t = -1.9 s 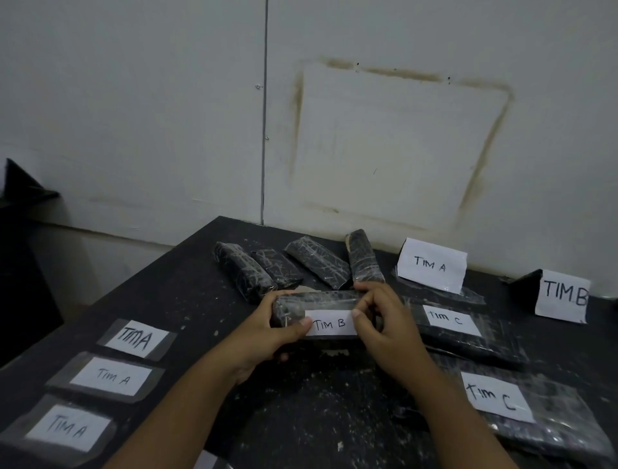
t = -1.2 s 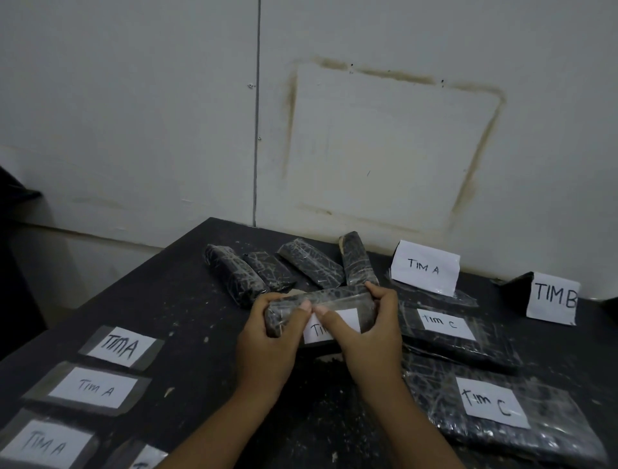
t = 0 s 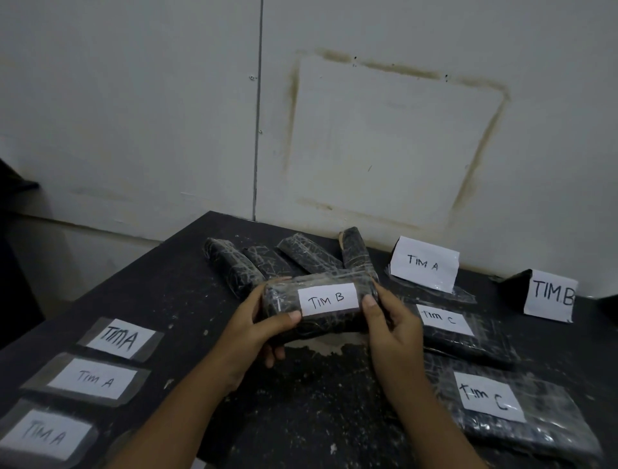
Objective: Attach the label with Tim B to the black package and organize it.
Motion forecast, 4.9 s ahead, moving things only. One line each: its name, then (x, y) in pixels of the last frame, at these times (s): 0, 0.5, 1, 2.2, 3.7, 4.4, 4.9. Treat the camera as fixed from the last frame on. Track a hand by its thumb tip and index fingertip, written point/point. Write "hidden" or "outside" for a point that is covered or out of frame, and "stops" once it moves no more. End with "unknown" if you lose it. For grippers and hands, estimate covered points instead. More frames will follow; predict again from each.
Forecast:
thick black wrapped package with TIM B label: (319, 305) (319, 312) (326, 315) (309, 310) (325, 304) (321, 314) (317, 322)
left hand: (300, 315)/(294, 283) (307, 302)/(289, 294) (322, 314)/(296, 296) (282, 289)/(274, 281) (294, 322)/(293, 272) (300, 297)/(285, 292) (263, 283)/(283, 298)
right hand: (364, 294)/(360, 279) (375, 292)/(361, 322) (383, 286)/(378, 322) (356, 303)/(347, 313) (376, 298)/(366, 314) (350, 289)/(365, 313) (366, 295)/(368, 331)

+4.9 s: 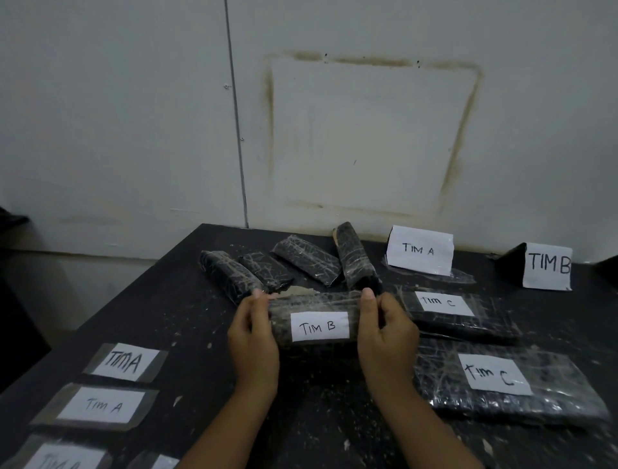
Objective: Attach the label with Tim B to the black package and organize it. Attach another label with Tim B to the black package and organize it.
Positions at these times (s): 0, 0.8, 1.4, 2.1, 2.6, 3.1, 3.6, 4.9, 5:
thick black wrapped package with TIM B label: (316, 321) (325, 313) (328, 315) (326, 318) (329, 324) stops
long black wrapped package: (231, 277) (231, 277) (231, 277) (231, 277) (231, 277) (231, 277) (231, 277) (216, 256) (213, 254)
white Tim B label with bold writing: (164, 463) (164, 463) (164, 463) (164, 463) (164, 463) outside outside (329, 267) (332, 265)
left hand: (259, 289)/(281, 301) (305, 308)/(284, 298) (309, 311)/(288, 279) (300, 298)/(281, 269) (208, 446)/(234, 419) (211, 463)/(214, 460) (213, 420)/(202, 441) (201, 259)/(198, 258) (174, 255)/(186, 260)
right hand: (362, 288)/(367, 324) (358, 300)/(363, 293) (355, 302)/(369, 281) (356, 305)/(357, 293) (229, 452)/(222, 445) (242, 443)/(235, 447) outside/(227, 435) (351, 278)/(351, 290) (353, 277)/(351, 288)

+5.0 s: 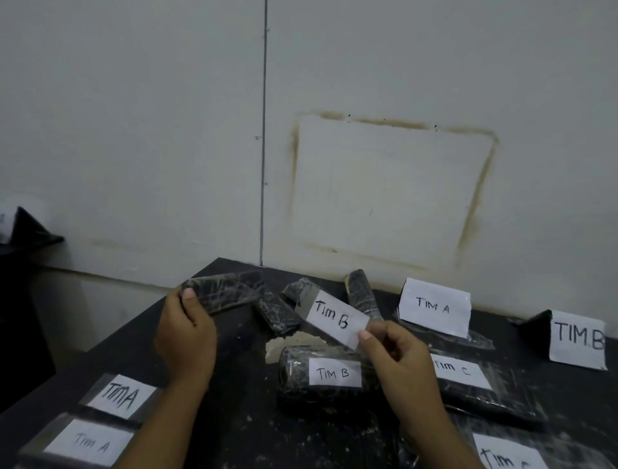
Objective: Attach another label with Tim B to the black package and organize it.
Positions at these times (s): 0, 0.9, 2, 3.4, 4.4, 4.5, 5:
long black wrapped package: (222, 292) (327, 330) (330, 339) (313, 335) (300, 336) (307, 332) (319, 327)
white Tim B label with bold writing: (336, 318) (337, 332) (336, 339) (320, 336) (292, 335) (300, 331) (312, 324)
left hand: (185, 290)/(195, 296) (291, 304)/(291, 290) (323, 333)/(287, 319) (275, 313)/(266, 313) (242, 305)/(253, 303) (260, 305)/(262, 302) (290, 318)/(274, 289)
right hand: (359, 331)/(356, 344) (368, 333)/(383, 351) (346, 328)/(385, 294) (346, 334)/(364, 289) (347, 328)/(350, 289) (354, 322)/(358, 287) (370, 315)/(365, 295)

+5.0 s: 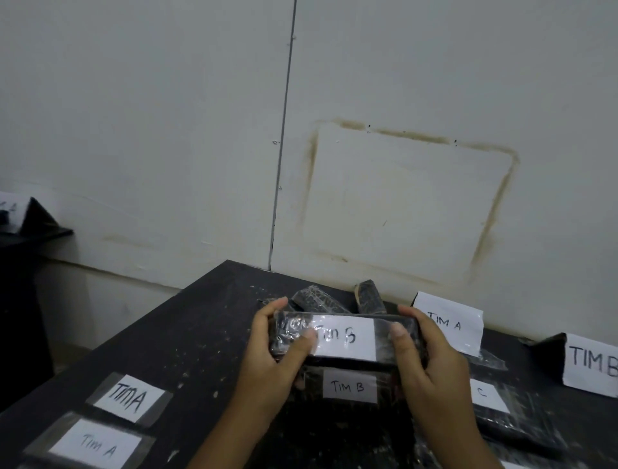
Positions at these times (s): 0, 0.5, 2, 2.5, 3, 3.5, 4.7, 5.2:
long black wrapped package: (346, 340) (351, 346) (355, 405) (362, 433) (352, 434) (348, 439) (340, 437) (340, 437)
white Tim B label with bold writing: (343, 337) (354, 345) (350, 404) (365, 433) (350, 435) (346, 439) (340, 431) (340, 431)
left hand: (313, 329)/(296, 298) (351, 355)/(309, 317) (294, 352)/(301, 356) (365, 452)/(312, 392) (311, 402)/(304, 392) (303, 405)/(296, 404) (189, 355)/(199, 330) (146, 378)/(159, 371)
right hand: (398, 331)/(391, 309) (358, 348)/(408, 301) (416, 390)/(404, 381) (386, 446)/(417, 407) (399, 417)/(401, 425) (392, 421)/(390, 413) (250, 428)/(248, 401) (165, 445)/(168, 417)

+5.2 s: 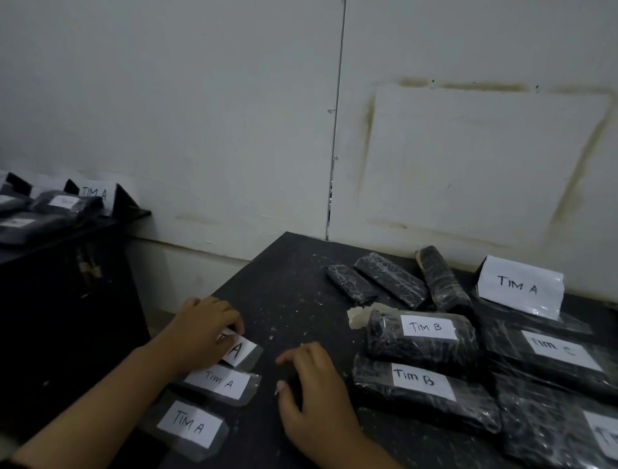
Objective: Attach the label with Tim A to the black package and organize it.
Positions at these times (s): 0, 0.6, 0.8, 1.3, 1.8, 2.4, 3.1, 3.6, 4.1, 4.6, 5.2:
small black wrapped package: (351, 283) (351, 283) (351, 283) (350, 282) (349, 280) (355, 252) (418, 293) (415, 296) (415, 293) (413, 293) (404, 295)
white TIM A label with bold writing: (232, 347) (250, 307) (300, 312) (421, 286) (472, 264) (466, 265) (443, 288) (443, 289) (442, 285) (438, 284) (427, 285)
left hand: (242, 331)/(250, 326) (247, 297)/(247, 300) (297, 298)/(298, 298) (392, 277)/(401, 270) (368, 301)/(370, 281) (334, 236)/(340, 233) (384, 271)/(394, 270) (399, 294)/(391, 273) (397, 293)/(391, 271) (402, 281)/(398, 277) (368, 265)/(388, 274)
right hand: (274, 381)/(271, 360) (275, 384)/(269, 358) (315, 329)/(333, 288) (419, 284)/(429, 291) (468, 270)/(478, 279) (462, 269)/(468, 277) (437, 287)/(440, 289) (435, 283)/(440, 290) (433, 278)/(451, 259) (409, 284)/(438, 268) (443, 271)/(425, 270)

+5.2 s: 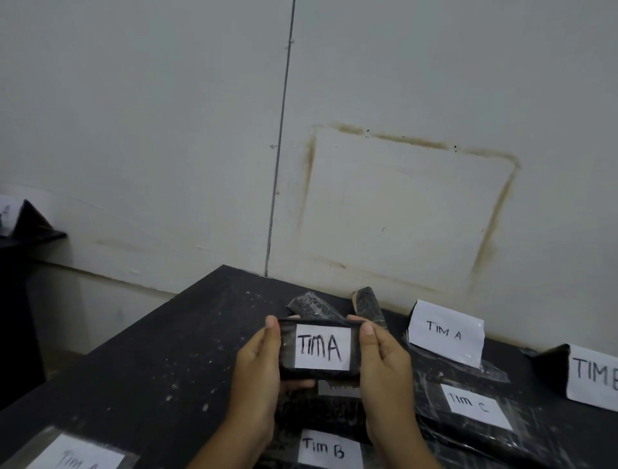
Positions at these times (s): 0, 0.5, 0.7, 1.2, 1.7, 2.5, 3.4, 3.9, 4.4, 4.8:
small black wrapped package: (320, 348) (321, 337) (328, 337) (338, 344) (332, 338) (317, 337) (320, 334) (327, 330) (316, 341) (324, 343)
white TIM A label with bold writing: (323, 347) (325, 336) (332, 337) (349, 342) (339, 337) (324, 336) (318, 332) (328, 328) (320, 342) (324, 342)
left hand: (281, 313)/(304, 324) (302, 351)/(306, 317) (310, 354)/(311, 315) (329, 361)/(326, 320) (318, 354)/(316, 318) (300, 327)/(286, 314) (287, 319)/(258, 282) (298, 341)/(268, 280) (311, 336)/(296, 314) (299, 327)/(301, 309)
right hand: (360, 321)/(340, 321) (348, 342)/(355, 298) (361, 324)/(346, 322) (375, 310)/(366, 334) (355, 324)/(349, 322) (355, 322)/(344, 311) (348, 325)/(345, 315) (357, 324)/(349, 316) (325, 326)/(337, 322) (338, 323)/(341, 332)

